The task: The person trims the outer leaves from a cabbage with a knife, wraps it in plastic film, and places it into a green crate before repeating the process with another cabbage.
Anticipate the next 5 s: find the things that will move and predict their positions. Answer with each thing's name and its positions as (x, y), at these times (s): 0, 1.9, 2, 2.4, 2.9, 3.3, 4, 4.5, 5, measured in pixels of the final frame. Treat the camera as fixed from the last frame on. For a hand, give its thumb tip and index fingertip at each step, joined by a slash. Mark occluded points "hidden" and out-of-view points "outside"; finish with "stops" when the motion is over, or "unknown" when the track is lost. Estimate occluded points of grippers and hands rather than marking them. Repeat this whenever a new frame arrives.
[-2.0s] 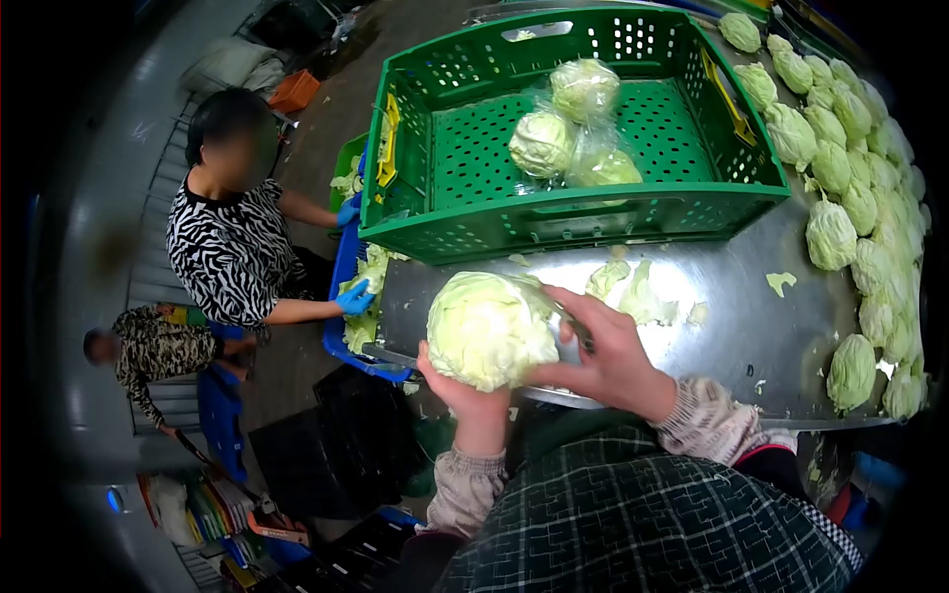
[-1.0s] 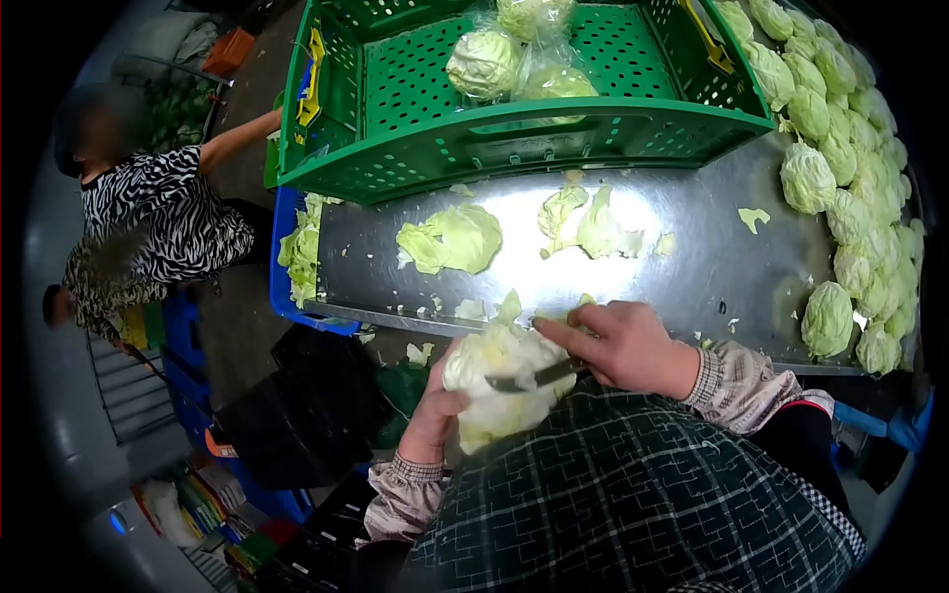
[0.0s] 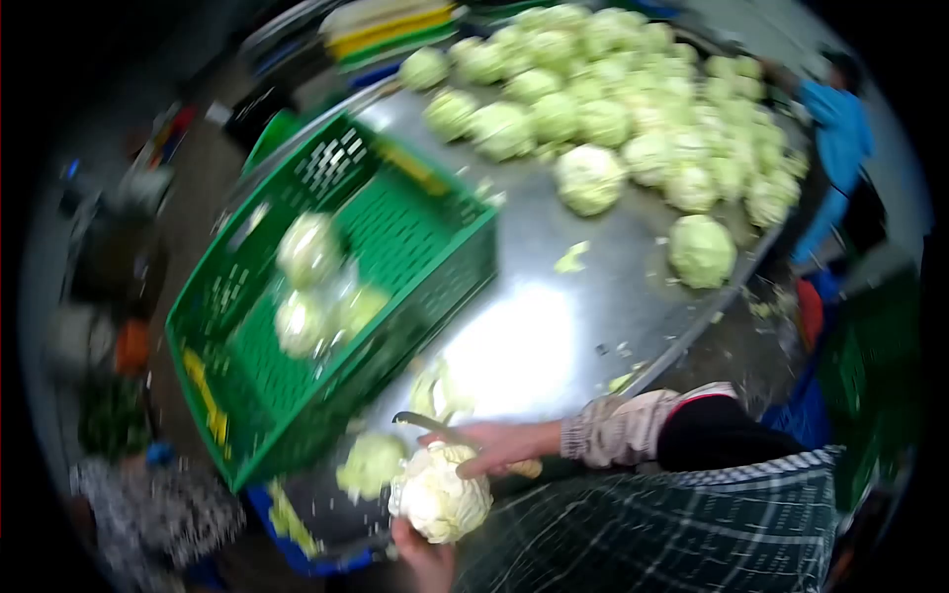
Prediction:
curved knife: (445, 431) hidden hidden (583, 337) (528, 403) (526, 401) (474, 377) (318, 165) (308, 200)
green plastic crate: (329, 289) (329, 289) (329, 289) (329, 289) (329, 289) (329, 289) (311, 305) (327, 297) (341, 294)
broad cabbage leaf: (371, 464) (371, 464) (371, 464) (371, 464) (336, 529) (332, 532) hidden hidden hidden
torn cabbage leaf scraps: (436, 393) (436, 393) (436, 393) (386, 426) (356, 482) (297, 504) hidden hidden hidden

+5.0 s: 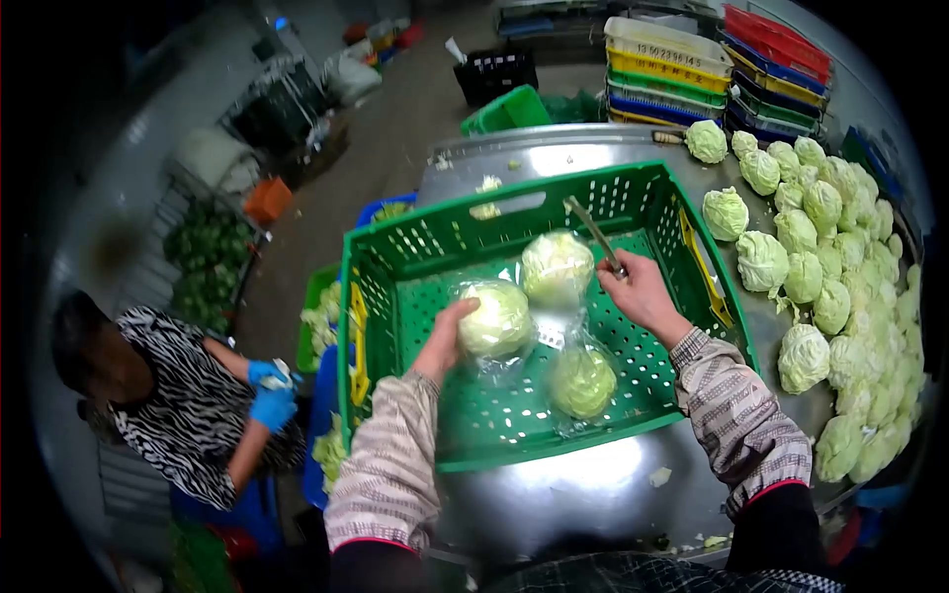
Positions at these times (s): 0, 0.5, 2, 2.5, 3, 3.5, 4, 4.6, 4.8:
curved knife: (601, 242) (603, 458) (603, 522) (655, 493) (648, 494) (662, 497) (689, 489) (705, 488) (683, 478)
pale cabbage in plastic wrap: (492, 320) (492, 468) (548, 532) (594, 510) (594, 503) (598, 510) (630, 503) (630, 504) (625, 511)
green plastic crate: (537, 314) (542, 338) stops
left hand: (474, 300)/(487, 298) (476, 563)/(422, 459) (508, 538)/(506, 523) (559, 542)/(552, 521) (561, 543)/(556, 523) (574, 557)/(560, 526) (602, 556)/(577, 526) (579, 548)/(577, 536) (576, 544)/(572, 530)
right hand: (601, 273)/(603, 269) (581, 504)/(561, 446) (580, 552)/(588, 515) (640, 501)/(629, 488) (630, 499)/(621, 495) (645, 504)/(633, 497) (669, 495)/(663, 488) (675, 501)/(683, 482) (661, 499)/(671, 473)

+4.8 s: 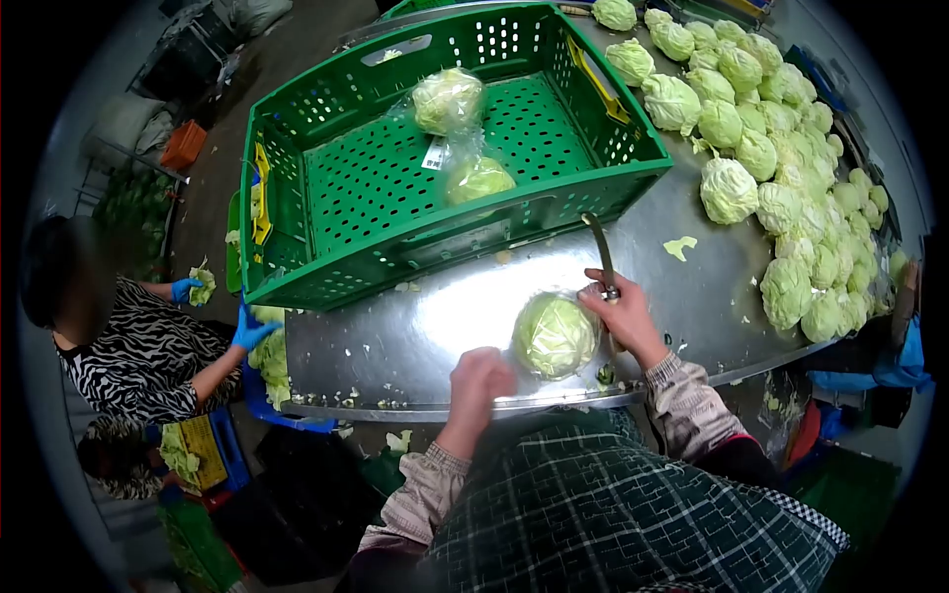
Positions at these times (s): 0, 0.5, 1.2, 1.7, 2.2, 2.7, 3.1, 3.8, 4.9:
curved knife: (607, 274) (637, 267) (630, 286) (637, 269) (632, 257) (595, 282) (595, 291) (764, 345) (722, 380)
pale cabbage in plastic wrap: (555, 335) (554, 331) (546, 313) (556, 317) (538, 310) (514, 287) (513, 287) (706, 316) (736, 332)
left hand: (502, 363)/(496, 351) (495, 367)/(478, 342) (496, 335)/(488, 317) (519, 333)/(511, 325) (472, 314)/(473, 317) (466, 293)/(466, 290) (468, 294)/(480, 295) (687, 353)/(680, 340) (582, 343)/(578, 316)
right hand: (586, 297)/(594, 274) (604, 284)/(605, 272) (602, 294)/(608, 275) (606, 281)/(610, 271) (605, 272)/(606, 262) (568, 299)/(575, 273) (566, 305)/(566, 283) (740, 333)/(742, 324) (691, 386)/(691, 377)

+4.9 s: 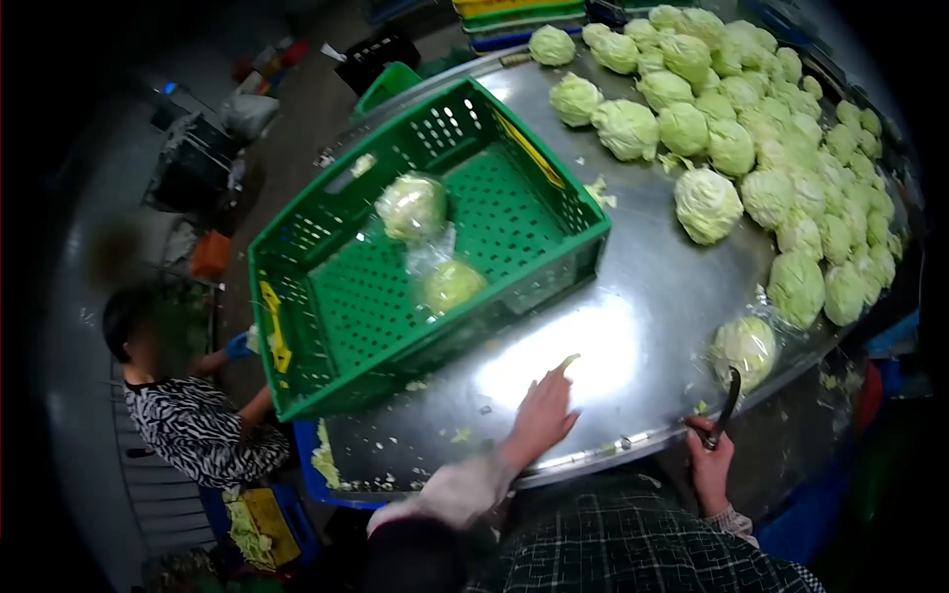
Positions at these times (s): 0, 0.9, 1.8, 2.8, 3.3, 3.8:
curved knife: (722, 418) (642, 404) (531, 408) (508, 408) (536, 402) hidden
small green cabbage: (452, 286) (407, 253) (478, 439) (470, 449) (488, 438) (467, 452)
clear plastic bag: (443, 276) (384, 253) (476, 440) (469, 452) (485, 439) (465, 454)
left hand: (576, 408)/(568, 384) (348, 256)/(361, 259) (420, 428)/(383, 425) (278, 535)/(272, 536) (250, 385)/(226, 357) unknown
right hand: (688, 432)/(688, 422) (605, 416)/(606, 407) (515, 442)/(517, 406) (486, 438)/(492, 401) (521, 438)/(530, 405) unknown

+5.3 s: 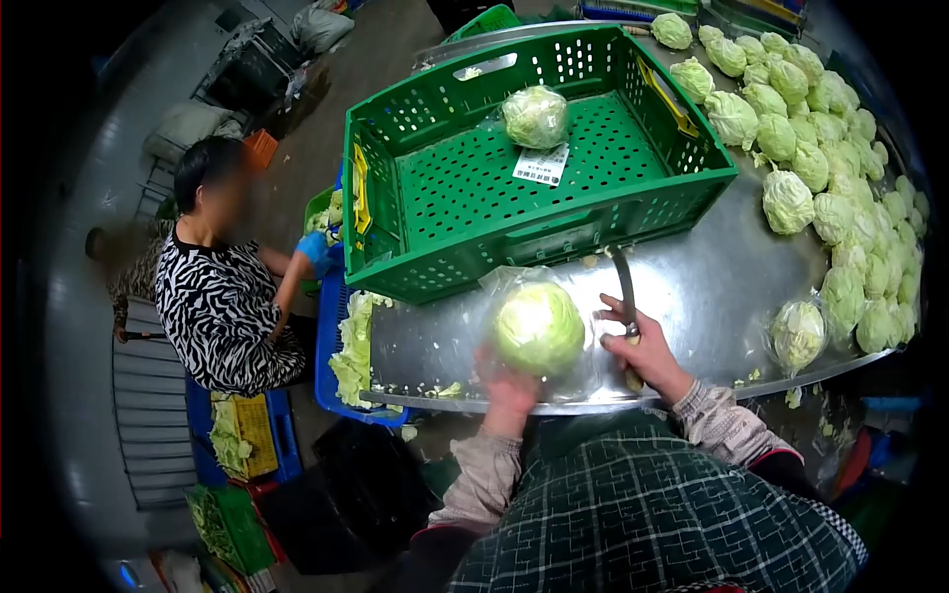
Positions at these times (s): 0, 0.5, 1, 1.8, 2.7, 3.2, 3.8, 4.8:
curved knife: (629, 308) (649, 304) (636, 307) (676, 292) (623, 297) (655, 286) (653, 287) (620, 299)
small green cabbage: (537, 328) (575, 355) (581, 360) (588, 356) (584, 349) (598, 332) (595, 354) (618, 374)
clear plastic bag: (534, 319) (568, 359) (581, 360) (584, 362) (571, 351) (591, 332) (585, 357) (601, 371)
left hand: (480, 345)/(513, 318) (528, 385)/(550, 318) (566, 360)/(541, 335) (545, 347)/(544, 355) (521, 344)/(529, 356) (565, 347)/(531, 335) (534, 335)/(543, 340) (573, 342)/(572, 362)
right hand: (605, 341)/(606, 298) (625, 333)/(618, 298) (615, 329)/(615, 312) (679, 308)/(678, 293) (618, 331)/(621, 309) (633, 305)/(635, 314) (633, 308)/(634, 315) (612, 318)/(616, 325)

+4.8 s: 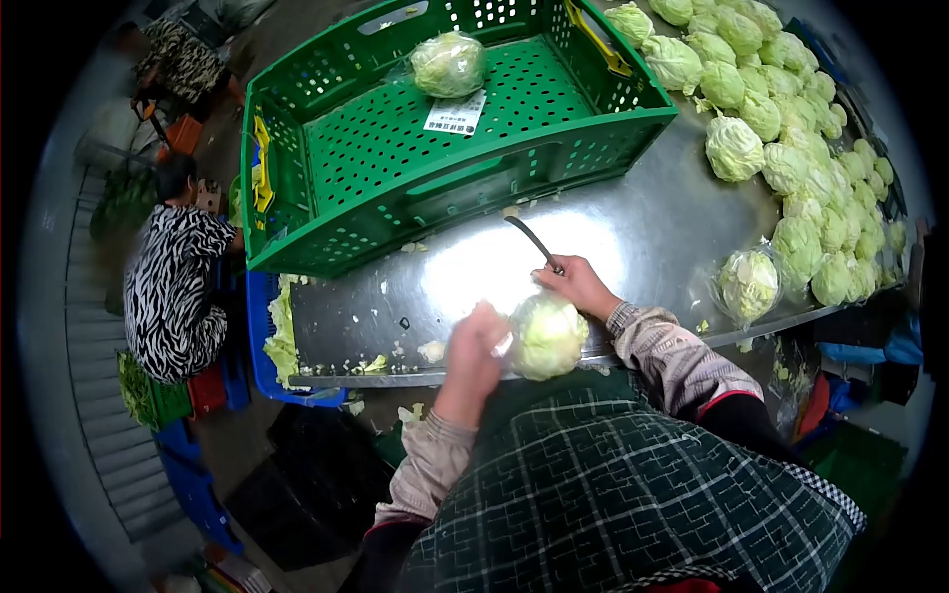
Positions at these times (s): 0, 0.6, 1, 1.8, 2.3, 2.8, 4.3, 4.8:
curved knife: (544, 252) (600, 227) (551, 227) (508, 236) (537, 222) (555, 250) (501, 268) (519, 277)
small green cabbage: (546, 335) (486, 324) (397, 321) (397, 309) (509, 292) (550, 320) (465, 306) (473, 321)
clear plastic bag: (526, 332) (420, 309) (399, 315) (339, 372) (313, 398) (471, 402) hidden hidden
curled cabbage leaf: hidden hidden hidden hidden hidden hidden (477, 269) (514, 230)
left hand: (487, 304)/(488, 327) (329, 322)/(339, 355) (346, 263)/(353, 303) (386, 332)/(375, 336) (276, 360)/(286, 363) (443, 386)/(444, 389) (481, 330)/(428, 294) (489, 350)/(442, 302)
right hand: (535, 274)/(541, 281) (573, 240)/(573, 257) (519, 255)/(513, 237) (497, 256)/(497, 257) (516, 236)/(518, 212) (546, 269)/(550, 271) (508, 277)/(505, 269) (509, 312)/(502, 298)

